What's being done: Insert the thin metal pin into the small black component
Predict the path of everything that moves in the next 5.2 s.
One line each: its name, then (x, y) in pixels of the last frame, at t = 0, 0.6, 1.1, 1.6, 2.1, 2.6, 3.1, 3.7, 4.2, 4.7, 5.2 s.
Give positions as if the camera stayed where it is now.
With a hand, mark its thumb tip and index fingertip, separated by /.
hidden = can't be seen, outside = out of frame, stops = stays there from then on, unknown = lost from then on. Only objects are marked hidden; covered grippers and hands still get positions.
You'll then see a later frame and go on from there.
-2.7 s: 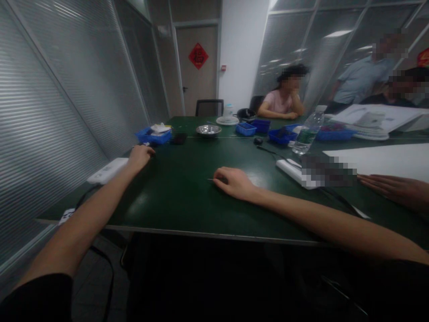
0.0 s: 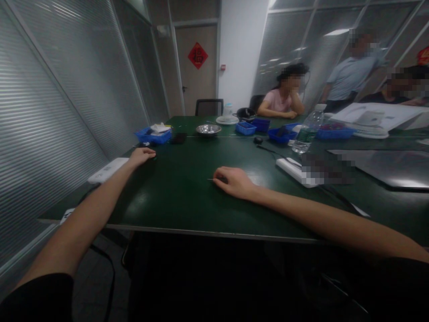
thin metal pin: (211, 180) (212, 179) (211, 180) (211, 177) (210, 176) (209, 176) (209, 180) (215, 169) (215, 169) stops
small black component: hidden hidden (156, 149) (193, 161) (203, 176) (204, 178) (206, 182) (204, 178) (201, 171) (157, 155) (151, 153)
left hand: (156, 156)/(155, 153) (155, 153)/(155, 151) (157, 150)/(159, 149) (190, 161)/(196, 160) (202, 179)/(207, 172) (203, 177)/(208, 178) (205, 181)/(210, 184) (201, 180)/(207, 178) (198, 173)/(204, 170) (159, 156)/(158, 156) (153, 153)/(153, 152)
right hand: (215, 181)/(215, 180) (216, 182)/(216, 180) (216, 182)/(215, 180) (216, 180)/(215, 178) (215, 179)/(215, 177) (215, 181)/(214, 178) (214, 184)/(211, 181) (220, 171)/(220, 172) (220, 171)/(219, 172) stops

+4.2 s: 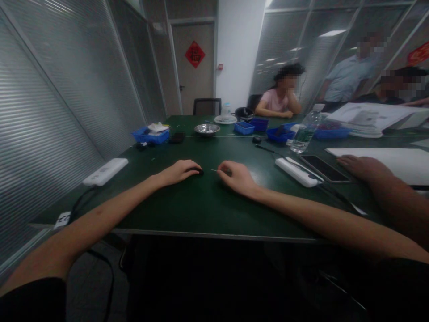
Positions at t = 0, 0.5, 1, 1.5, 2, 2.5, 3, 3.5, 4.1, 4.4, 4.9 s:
small black component: (200, 172) (155, 155) (148, 154) hidden hidden hidden hidden hidden hidden hidden hidden
left hand: (198, 174)/(203, 171) (157, 157)/(156, 156) (151, 154)/(151, 153) (143, 157)/(144, 156) (156, 157)/(157, 156) (155, 154)/(159, 152) (151, 158)/(152, 159) (148, 153)/(147, 152) (154, 158)/(156, 155) stops

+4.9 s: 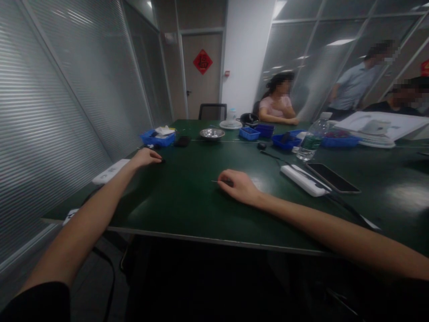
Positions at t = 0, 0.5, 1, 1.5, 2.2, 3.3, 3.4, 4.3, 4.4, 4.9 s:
small black component: (162, 161) (201, 176) (207, 184) (211, 187) (210, 186) (160, 158) (160, 158) hidden hidden hidden
left hand: (160, 162)/(160, 159) (198, 177)/(201, 173) (205, 186)/(208, 184) (209, 189)/(214, 186) (208, 190)/(212, 188) (160, 161)/(164, 158) (160, 161)/(164, 158) (161, 158)/(165, 154) stops

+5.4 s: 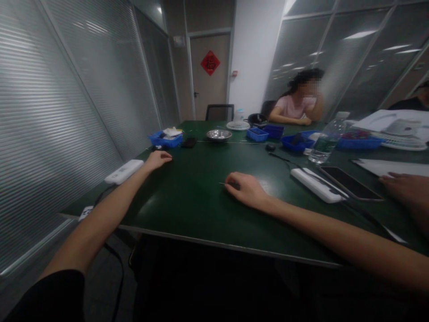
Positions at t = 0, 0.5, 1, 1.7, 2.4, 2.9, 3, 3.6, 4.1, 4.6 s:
small black component: (171, 160) (211, 184) (213, 186) (215, 189) (214, 186) (216, 189) (215, 189) (210, 177) (167, 158) hidden
left hand: (171, 159)/(172, 158) (209, 186)/(212, 183) (211, 189)/(215, 186) (215, 193)/(219, 188) (212, 189)/(214, 186) (214, 190)/(220, 175) (213, 190)/(218, 179) (208, 180)/(211, 176) (169, 158)/(166, 158) (166, 158)/(162, 156)

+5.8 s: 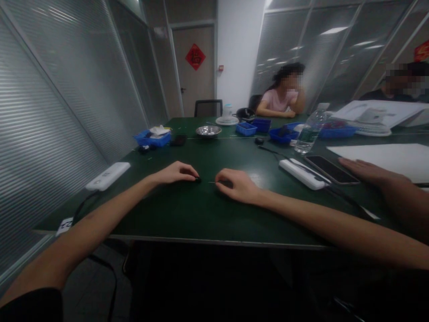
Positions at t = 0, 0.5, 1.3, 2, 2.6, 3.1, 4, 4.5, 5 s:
thin metal pin: (212, 182) (211, 186) (210, 186) (217, 176) (211, 186) (211, 187) (219, 170) stops
small black component: (198, 179) (204, 187) (206, 187) (208, 186) (208, 188) (209, 188) (213, 184) (214, 190) (185, 167)
left hand: (194, 180)/(199, 178) (202, 188)/(207, 186) (202, 188)/(207, 186) (205, 188)/(209, 181) (204, 190)/(209, 188) (207, 190)/(213, 189) (210, 189)/(215, 185) (211, 194)/(219, 192) (182, 169)/(187, 165)
right hand: (219, 186)/(217, 184) (218, 191)/(216, 189) (216, 192)/(214, 189) (222, 179)/(221, 179) (218, 190)/(216, 188) (216, 190)/(213, 187) (223, 173)/(223, 173) stops

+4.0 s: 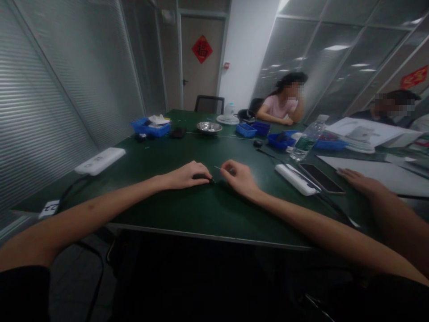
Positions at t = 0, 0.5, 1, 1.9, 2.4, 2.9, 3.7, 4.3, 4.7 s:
thin metal pin: (218, 167) (217, 168) (217, 168) (215, 171) (210, 179) (209, 183) (211, 182) (209, 183) (211, 180)
small black component: (211, 181) (212, 186) (182, 160) hidden hidden hidden hidden hidden hidden
small black component: hidden hidden hidden (157, 148) (197, 175) (205, 184) stops
left hand: (207, 184)/(213, 182) (208, 190)/(216, 188) (180, 162)/(185, 159) (155, 150)/(159, 148) (193, 177)/(201, 169) (203, 186)/(210, 179) (201, 183)/(210, 172) (204, 184)/(211, 177) (205, 185)/(214, 175)
right hand: (222, 170)/(221, 171) (221, 171)/(221, 172) (221, 172)/(221, 173) (221, 174)/(219, 174) (216, 183)/(215, 181) (215, 188)/(212, 185) (218, 185)/(216, 184) (216, 187)/(213, 185) (216, 183)/(214, 181)

